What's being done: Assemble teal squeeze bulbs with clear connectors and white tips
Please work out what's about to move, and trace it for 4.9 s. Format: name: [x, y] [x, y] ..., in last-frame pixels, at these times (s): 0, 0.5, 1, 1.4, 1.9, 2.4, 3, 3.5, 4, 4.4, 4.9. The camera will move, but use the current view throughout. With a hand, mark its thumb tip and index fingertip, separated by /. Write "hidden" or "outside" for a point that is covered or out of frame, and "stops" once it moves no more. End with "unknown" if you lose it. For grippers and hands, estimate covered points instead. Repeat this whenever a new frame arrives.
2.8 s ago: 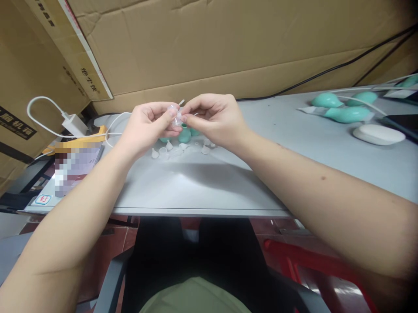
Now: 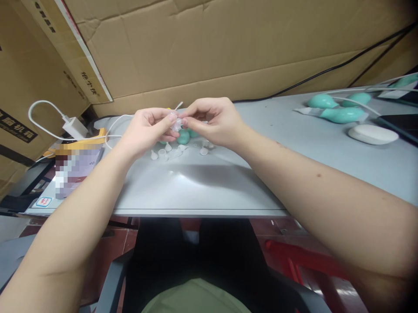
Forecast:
clear plastic connector: [176, 123] [174, 123] [169, 111] [185, 155] [181, 155] stops
white cone tip: [204, 150] [204, 150] [204, 150] [204, 150] [203, 150] [198, 137] [183, 125] [182, 117] [179, 115] [179, 115] [177, 112]
left hand: [186, 110]/[180, 119] [186, 111]/[176, 119] [177, 105]/[171, 110] [186, 160]/[188, 156] [181, 160]/[187, 156] [186, 148]/[189, 134] [182, 129]/[178, 135] [180, 121]/[175, 129] [179, 118]/[171, 127] [176, 120]/[170, 128] [176, 115]/[167, 124]
right hand: [177, 122]/[179, 124] [178, 120]/[184, 122] [190, 112]/[193, 115] [204, 146]/[203, 151] [205, 154]/[202, 154] [195, 144]/[198, 143] [174, 126]/[178, 127] [171, 111]/[180, 118] [172, 107]/[185, 119] [168, 107]/[186, 112] [166, 106]/[183, 109]

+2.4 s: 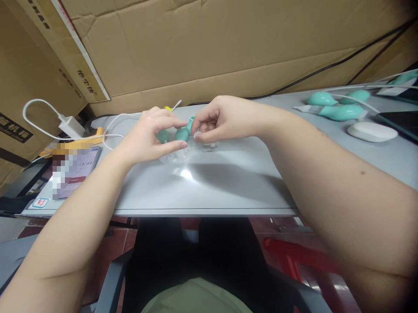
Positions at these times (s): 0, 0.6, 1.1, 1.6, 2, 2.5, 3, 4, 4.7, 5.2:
white cone tip: [197, 136] [181, 123] [180, 114] [178, 112] [177, 113] [176, 109] [178, 116] [178, 125] [173, 144] [173, 143]
left hand: [185, 146]/[188, 133] [181, 128]/[176, 133] [178, 119]/[173, 128] [178, 116]/[170, 126] [174, 118]/[169, 127] [175, 113]/[165, 123] [174, 122]/[169, 129] [171, 127]/[172, 130] [166, 140]/[171, 142] [171, 135]/[175, 135]
right hand: [195, 143]/[197, 141] [173, 125]/[177, 125] [169, 109]/[178, 116] [171, 105]/[183, 117] [167, 105]/[185, 110] [164, 103]/[182, 107] [168, 111]/[181, 111] [173, 133]/[183, 123] [191, 140]/[198, 140] [209, 145]/[208, 144]

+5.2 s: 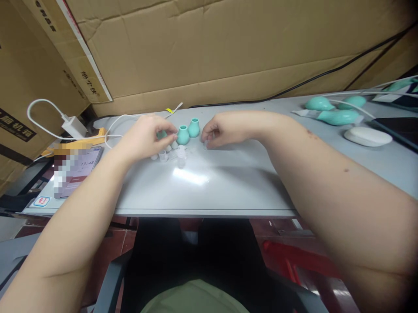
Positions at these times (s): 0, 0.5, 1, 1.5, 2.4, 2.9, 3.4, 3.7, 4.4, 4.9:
clear plastic connector: [208, 141] [187, 119] [179, 120] [176, 121] [178, 125] [179, 125] [178, 126] [179, 125] [179, 129] [181, 133]
left hand: [173, 137]/[177, 137] [181, 142]/[188, 115] [176, 134]/[178, 120] [179, 131]/[180, 121] [187, 131]/[179, 129] [190, 133]/[182, 130] [191, 133]/[180, 131] [192, 131]/[180, 134] [193, 143]/[182, 138] [186, 143]/[183, 138]
right hand: [210, 147]/[209, 146] [181, 125]/[192, 110] [178, 127]/[188, 118] [177, 126]/[186, 125] [178, 128]/[188, 130] [183, 129]/[190, 129] [180, 129]/[189, 129] [182, 128]/[189, 129] [176, 135]/[190, 131] [177, 143]/[192, 138]

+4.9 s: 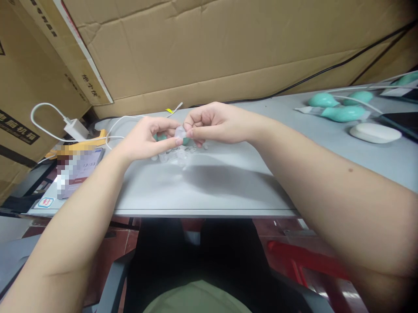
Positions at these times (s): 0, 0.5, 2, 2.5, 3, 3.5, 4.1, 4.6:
clear plastic connector: [180, 133] [176, 133] [207, 141] stops
left hand: [185, 143]/[183, 138] [179, 143]/[179, 134] [155, 89]/[147, 98] [149, 95]/[137, 102] [151, 101]/[145, 104] [154, 104]/[151, 108] [153, 101]/[150, 105] [152, 151]/[156, 151]
right hand: [177, 143]/[192, 138] [205, 147]/[201, 147] [207, 87]/[218, 106] [194, 116]/[192, 118] [214, 164]/[215, 162] [208, 147]/[207, 149] [220, 101]/[222, 104] [194, 140]/[195, 144]

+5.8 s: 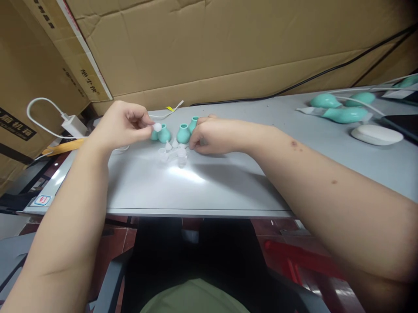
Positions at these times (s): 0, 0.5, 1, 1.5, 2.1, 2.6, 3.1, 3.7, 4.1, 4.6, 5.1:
white cone tip: [157, 127] [174, 127] [176, 124] [176, 123] [176, 123] [177, 126] [177, 124] [178, 120] [178, 125] [180, 128] [181, 128]
left hand: [157, 132]/[148, 132] [175, 134]/[165, 132] [174, 132]/[165, 129] [178, 133]/[179, 125] [174, 131]/[180, 125] [176, 132]/[180, 128] [175, 130]/[179, 128] [176, 128]/[180, 126] [175, 130]/[180, 130] [180, 131]/[181, 134] [180, 133]/[179, 135]
right hand: [201, 148]/[198, 156] [185, 132]/[181, 131] [178, 126]/[180, 128] [180, 122]/[174, 123] [178, 121]/[178, 122] [176, 126]/[180, 125] [172, 127]/[181, 124] [181, 117]/[180, 123] [172, 129]/[183, 124] [179, 129]/[187, 124] [179, 129]/[186, 124]

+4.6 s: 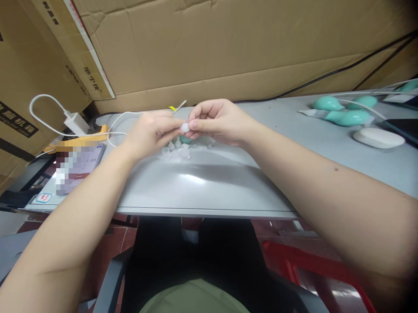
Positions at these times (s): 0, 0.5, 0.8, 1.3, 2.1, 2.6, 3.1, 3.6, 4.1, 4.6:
white cone tip: [185, 128] [186, 128] [185, 128] [181, 122] [184, 125] [184, 127] [186, 125] [156, 146] [156, 149] hidden
left hand: [184, 131]/[185, 134] [184, 132]/[183, 134] [184, 132]/[184, 132] [180, 125]/[180, 127] [183, 128]/[185, 129] [182, 131]/[182, 130] [182, 129]/[184, 129] [151, 147]/[153, 148] [155, 136]/[166, 133] [184, 153]/[185, 152]
right hand: [185, 128]/[191, 124] [186, 129]/[191, 123] [183, 126]/[189, 123] [174, 120]/[188, 119] [178, 127]/[190, 119] [175, 130]/[191, 124] [175, 126]/[190, 121] [198, 141]/[195, 148] [198, 146]/[194, 153] [197, 150]/[192, 158]

